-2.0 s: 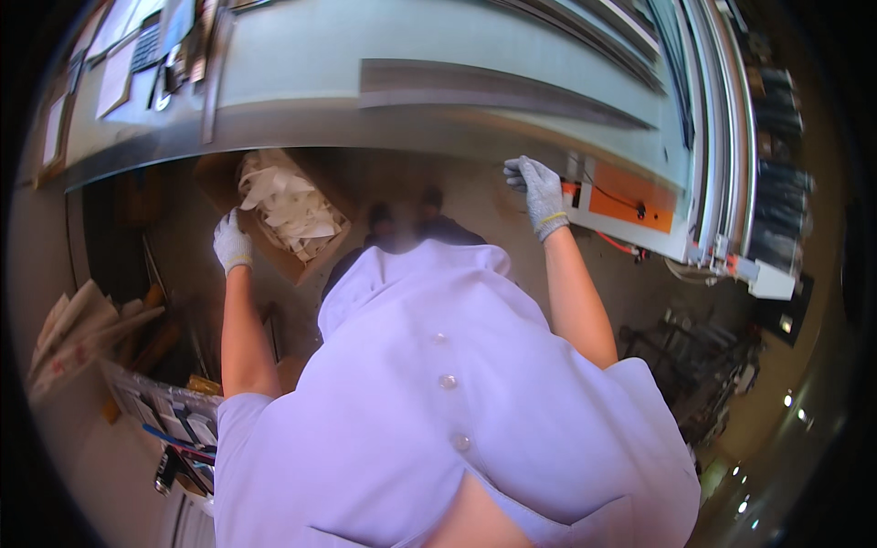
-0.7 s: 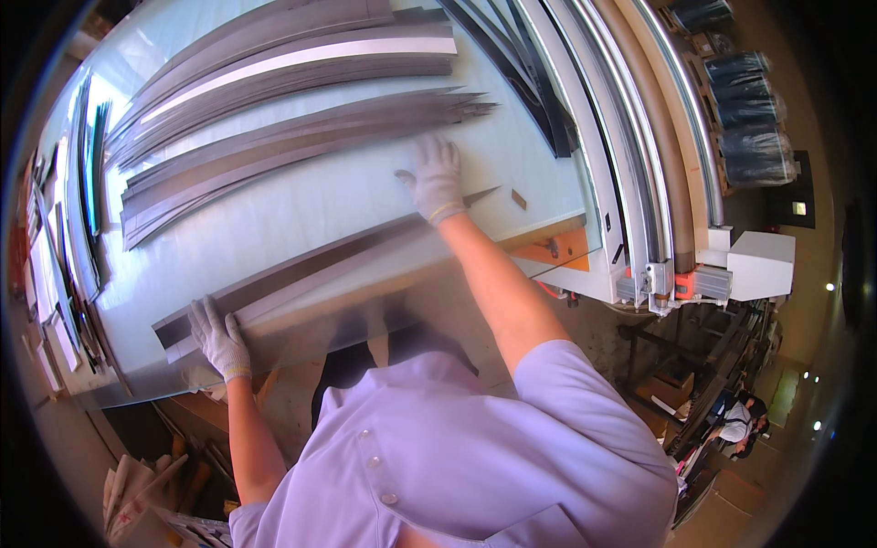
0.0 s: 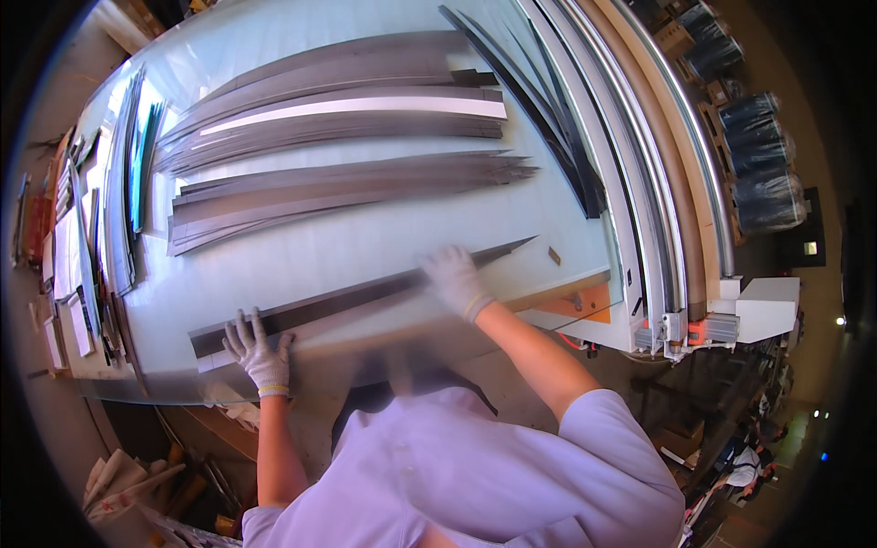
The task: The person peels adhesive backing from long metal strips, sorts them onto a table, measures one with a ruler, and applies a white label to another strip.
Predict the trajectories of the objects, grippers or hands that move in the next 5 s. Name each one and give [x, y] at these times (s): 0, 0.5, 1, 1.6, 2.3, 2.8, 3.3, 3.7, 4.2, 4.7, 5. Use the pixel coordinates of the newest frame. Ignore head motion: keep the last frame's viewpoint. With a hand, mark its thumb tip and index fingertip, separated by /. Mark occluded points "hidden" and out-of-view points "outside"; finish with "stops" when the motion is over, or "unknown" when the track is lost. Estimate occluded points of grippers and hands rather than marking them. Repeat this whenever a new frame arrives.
tapered gray metal strip: [349, 297] [329, 219] hidden hidden hidden hidden hidden hidden hidden hidden hidden
bundle of tapered gray metal strips: [343, 188] [343, 188] [316, 202] [301, 231] [258, 257] [121, 278] [112, 219] [120, 213] stops
tapered gray metal strip with protective film: hidden [86, 258] [86, 258] [86, 258] [86, 258] [86, 258] [86, 258] [89, 246] [79, 240] [234, 227] [299, 246]
left hand: [286, 335]/[253, 308] [264, 233]/[262, 222] [297, 220]/[290, 178] [286, 233]/[286, 209] [252, 282]/[248, 270] [138, 320]/[136, 309] [90, 215]/[89, 214] [101, 274]/[94, 283] [91, 273]/[94, 267] [255, 283]/[258, 274] [328, 296]/[327, 291]
right hand: [428, 282]/[422, 257] [418, 204]/[412, 180] [397, 205]/[390, 166] [407, 220]/[405, 204] [302, 193]/[270, 165] [303, 304]/[301, 275] [309, 311]/[307, 281] [313, 314]/[306, 282] [309, 310]/[304, 282] [345, 297]/[341, 282] [419, 324]/[419, 319]

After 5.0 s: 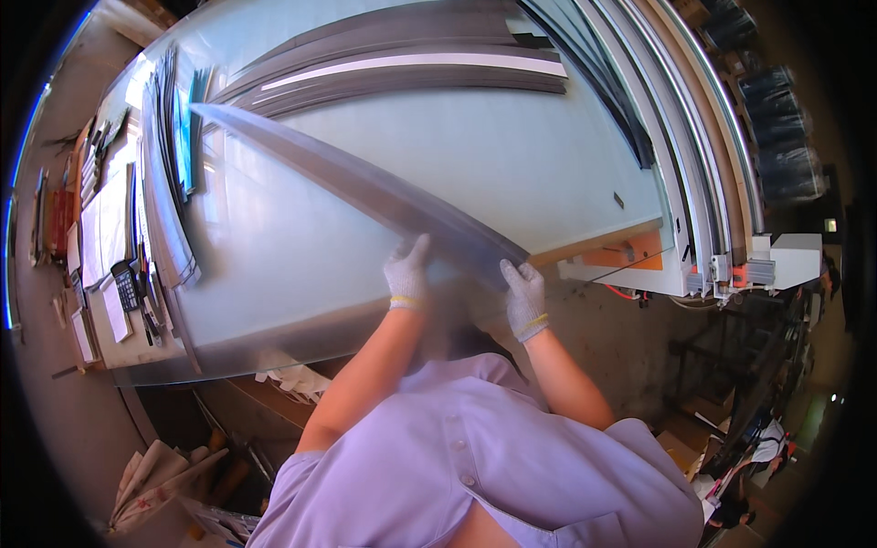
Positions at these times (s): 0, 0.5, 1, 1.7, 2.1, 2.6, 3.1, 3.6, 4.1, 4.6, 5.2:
tapered gray metal strip with protective film: [377, 195] [441, 212] [429, 218] stops
long metal ruler: [166, 220] [166, 220] [166, 220] [166, 220] [166, 220] [167, 214] [432, 305] [547, 312] [550, 304] stops
left hand: [422, 236]/[417, 232] [391, 275]/[382, 253] [419, 273]/[406, 233] [232, 352]/[219, 351] [180, 304]/[176, 306] [205, 301]/[204, 296] [344, 323]/[357, 323] [432, 267]/[428, 229] [449, 267]/[449, 232] stops
right hand: [509, 262]/[505, 259] [583, 247]/[584, 244] [592, 212]/[591, 207] [477, 258]/[476, 237] [479, 259]/[481, 242] [393, 275]/[385, 246] [473, 292]/[460, 265] [551, 350]/[563, 330] [548, 341]/[562, 323] stops

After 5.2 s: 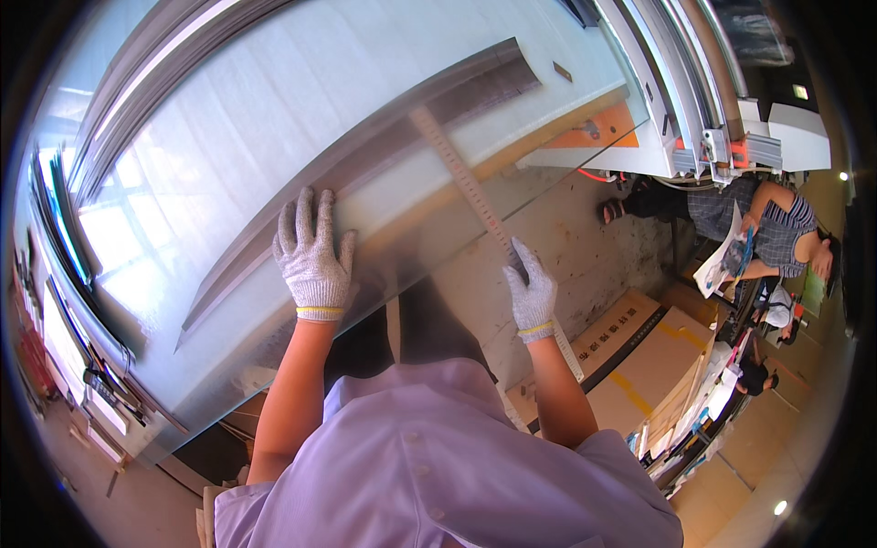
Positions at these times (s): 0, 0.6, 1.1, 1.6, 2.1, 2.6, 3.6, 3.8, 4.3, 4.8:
tapered gray metal strip with protective film: [344, 160] [344, 160] [344, 160] [344, 160] [344, 160] [344, 160] [344, 160] [344, 160] [379, 169] [351, 201]
long metal ruler: [499, 233] [500, 234] [499, 233] [500, 232] [497, 231] [536, 193] [481, 26] [460, 17] stops
right hand: [508, 270]/[518, 242] [506, 269]/[516, 241] [506, 268]/[517, 241] [506, 270]/[516, 241] [506, 268]/[516, 238] [537, 244]/[548, 219] [472, 37]/[470, 8] [454, 84]/[443, 50] [551, 67]/[542, 63] [574, 108]/[565, 103]

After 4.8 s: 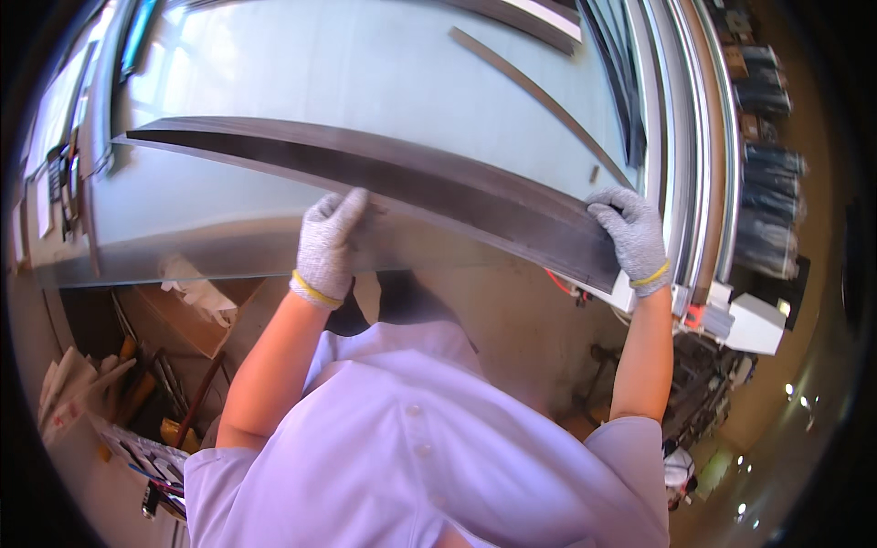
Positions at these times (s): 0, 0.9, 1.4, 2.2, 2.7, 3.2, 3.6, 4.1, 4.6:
tapered gray metal strip with protective film: [397, 175] [131, 499] stops
small dark plate with blue end: hidden hidden hidden [199, 485] [178, 467] [171, 455] [168, 434] stops
left hand: [359, 191]/[370, 201] [207, 422]/[217, 415] [207, 484]/[210, 483] [205, 488]/[208, 487] [189, 476]/[188, 472] [176, 468]/[176, 461] [196, 480]/[199, 486] [205, 479]/[209, 480] [202, 473]/[209, 474]
right hand: [594, 208]/[589, 202] [286, 233]/[299, 231] [235, 377]/[238, 373] [218, 380]/[220, 373] [174, 421]/[175, 414] [166, 455]/[169, 452] [163, 435]/[163, 429] stops

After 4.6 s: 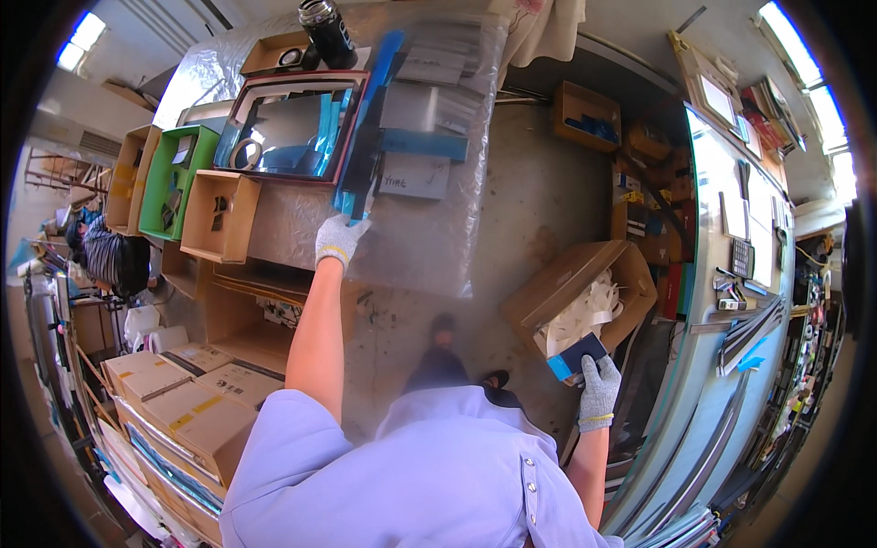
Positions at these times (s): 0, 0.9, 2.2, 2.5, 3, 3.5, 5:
small dark plate with blue end: [577, 358] [581, 366] [615, 428] [598, 420] [588, 393] [596, 425] [635, 509]
dark rectangular metal strip: hidden hidden hidden hidden [329, 142] [433, 94] [650, 431]
left hand: [365, 221]/[351, 223] [333, 177]/[323, 181] [479, 250]/[473, 245] [338, 192]/[323, 193] [313, 172]/[309, 172] [394, 165]/[410, 160] [642, 429]/[640, 426]
right hand: [585, 357]/[583, 359] [590, 365]/[588, 362] [620, 426]/[617, 419] [606, 419]/[601, 416] [598, 390]/[594, 386] [599, 421]/[597, 414] outside

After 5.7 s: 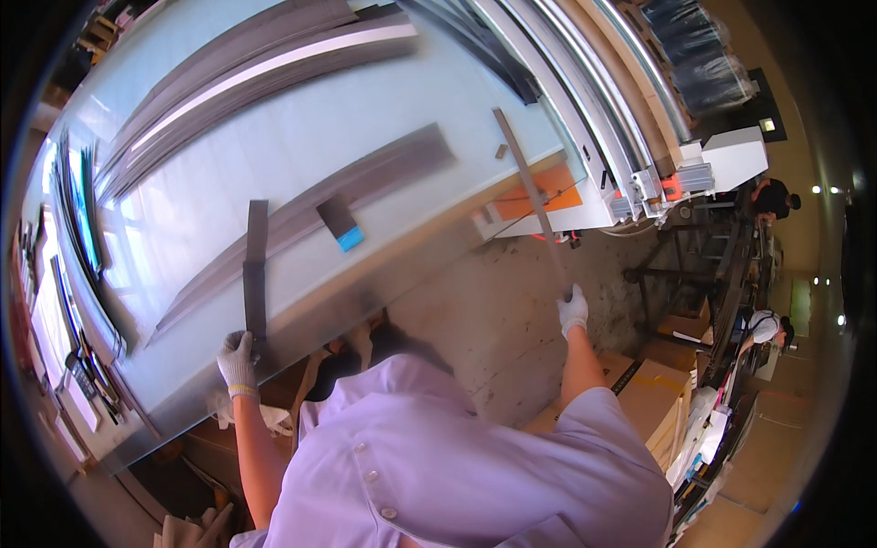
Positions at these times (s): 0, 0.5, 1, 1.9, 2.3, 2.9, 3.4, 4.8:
long metal ruler: [540, 212] [395, 265] [386, 268] [382, 268] [399, 242] [481, 104] [484, 120] hidden
dark rectangular metal strip: [255, 271] [266, 270] [270, 266] [268, 268] [267, 265] [268, 268] [264, 271] outside
left hand: [247, 333]/[249, 335] [254, 325]/[256, 329] [255, 326]/[258, 329] [255, 326]/[256, 330] [252, 327]/[254, 329] [253, 333]/[256, 337] [253, 332]/[253, 334] outside
right hand: [561, 292]/[568, 278] [447, 289]/[440, 262] [433, 283]/[420, 258] [434, 281]/[422, 255] [445, 259]/[439, 234] [503, 125]/[511, 114] [254, 265]/[255, 258] [263, 526]/[269, 525]

